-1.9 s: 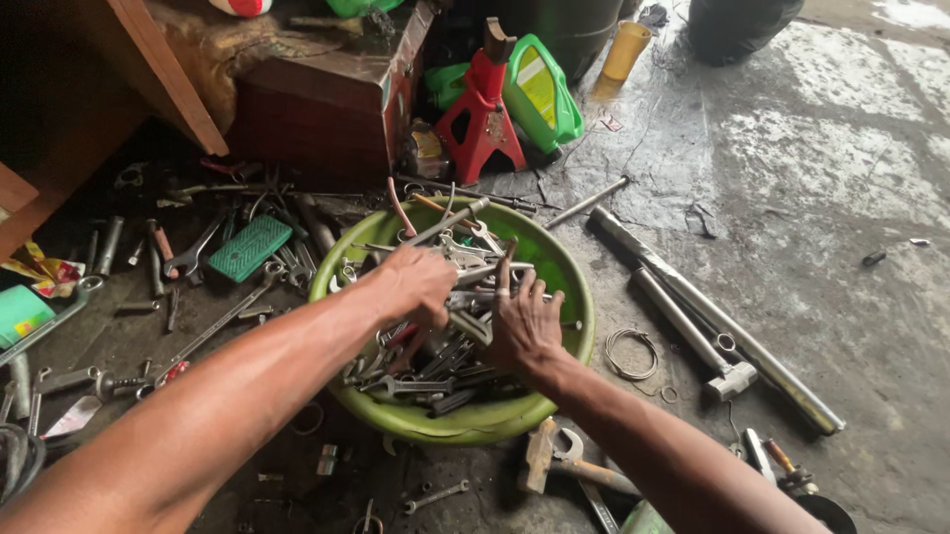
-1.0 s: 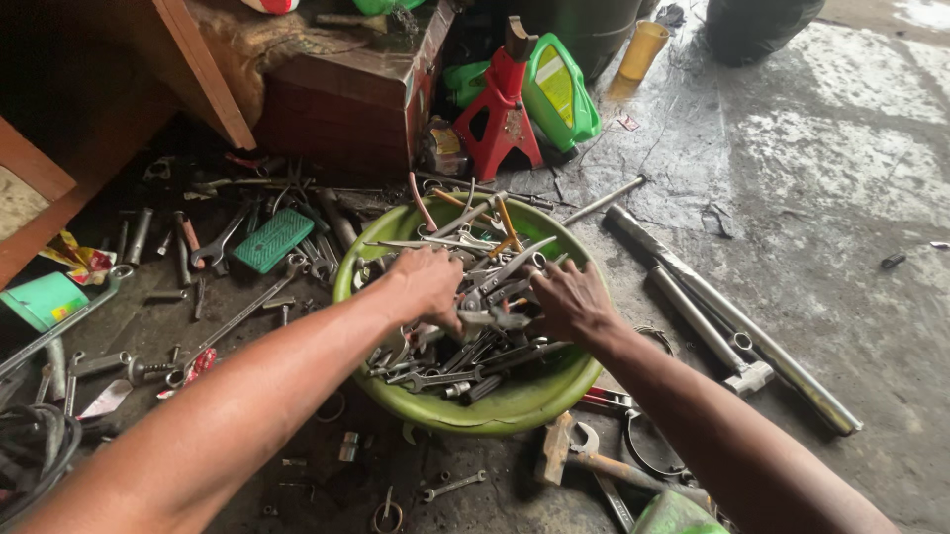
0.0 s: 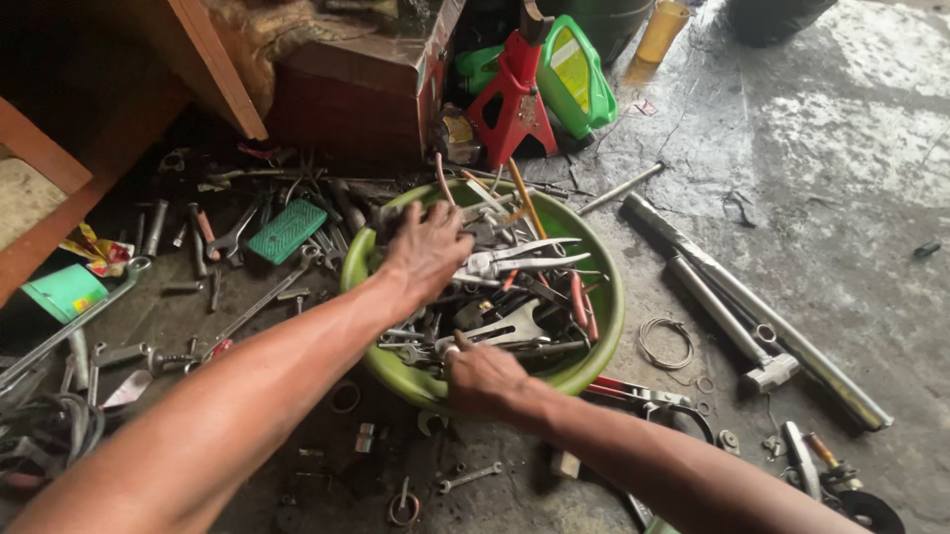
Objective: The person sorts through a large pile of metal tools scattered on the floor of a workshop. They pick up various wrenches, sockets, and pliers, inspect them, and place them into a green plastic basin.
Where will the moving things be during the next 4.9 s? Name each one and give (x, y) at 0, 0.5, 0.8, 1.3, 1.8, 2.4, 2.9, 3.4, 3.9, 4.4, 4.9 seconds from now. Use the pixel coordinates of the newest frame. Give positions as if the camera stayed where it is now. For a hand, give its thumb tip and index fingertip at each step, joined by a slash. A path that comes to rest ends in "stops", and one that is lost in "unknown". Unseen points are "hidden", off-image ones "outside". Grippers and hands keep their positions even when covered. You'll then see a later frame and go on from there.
chrome socket wrench: hidden hidden hidden hidden hidden hidden hidden hidden hidden (589, 330) (745, 308)
pile of metal hand tools: (487, 279) (494, 274) (493, 275) (497, 274) (496, 278) (499, 272) (499, 275) (492, 278) (490, 287) (500, 302) (500, 293)
left hand: (439, 259)/(457, 244) (451, 264)/(458, 261) (447, 270)/(453, 264) (448, 277)/(453, 269) (450, 278)/(455, 266) (445, 282)/(451, 269) (454, 280)/(469, 263) (451, 278)/(464, 265) (441, 300)/(462, 268) (440, 349)/(442, 297) (432, 343)/(425, 317)
right hand: (435, 374)/(445, 345) (478, 366)/(473, 362) (484, 345)/(495, 351) (403, 314)/(419, 319) (418, 286)/(410, 304) (423, 286)/(411, 299) (439, 283)/(424, 295) (468, 300)/(468, 310) (496, 305)/(538, 322) (606, 288)/(610, 298) (792, 321)/(771, 322)

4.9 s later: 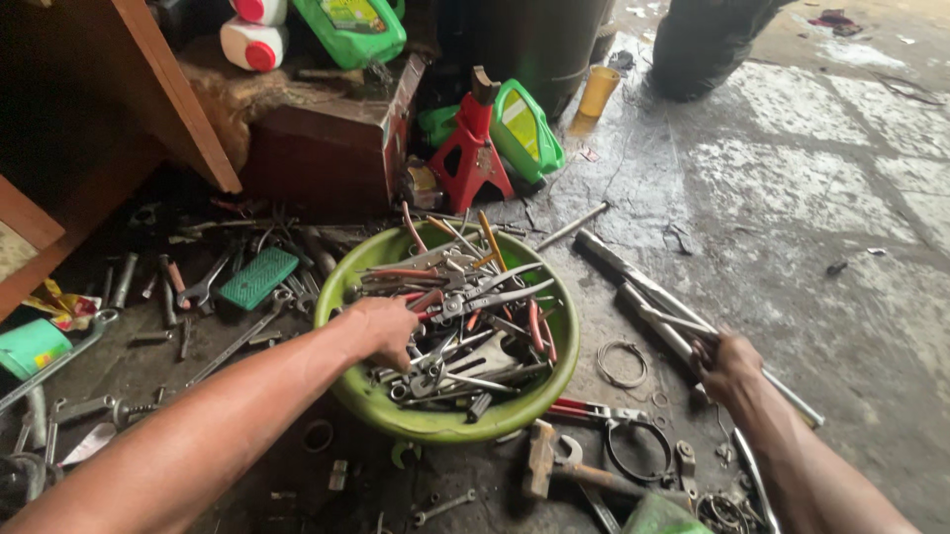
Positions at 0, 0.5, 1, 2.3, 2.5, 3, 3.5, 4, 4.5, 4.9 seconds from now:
chrome socket wrench: (675, 320) (657, 369) stops
pile of metal hand tools: (457, 320) (453, 319) (447, 322) (443, 331) (453, 332) (453, 330) (450, 338) (440, 328) (447, 332) (450, 344)
left hand: (396, 371)/(389, 347) (405, 341)/(396, 322) (404, 341)/(388, 311) (373, 406)/(398, 402) (361, 358)/(371, 341) (354, 322)/(313, 284) (350, 332)/(323, 301) (345, 317)/(321, 300) (342, 331)/(312, 299) (343, 328)/(318, 303)
right hand: (721, 331)/(705, 334) (609, 324)/(612, 319) (515, 318)/(501, 290) (522, 391)/(490, 378) (529, 360)/(509, 357) (420, 302)/(423, 245) (393, 331)/(415, 285) (410, 379)/(403, 313) (459, 262)/(467, 232) (456, 278)/(483, 262)

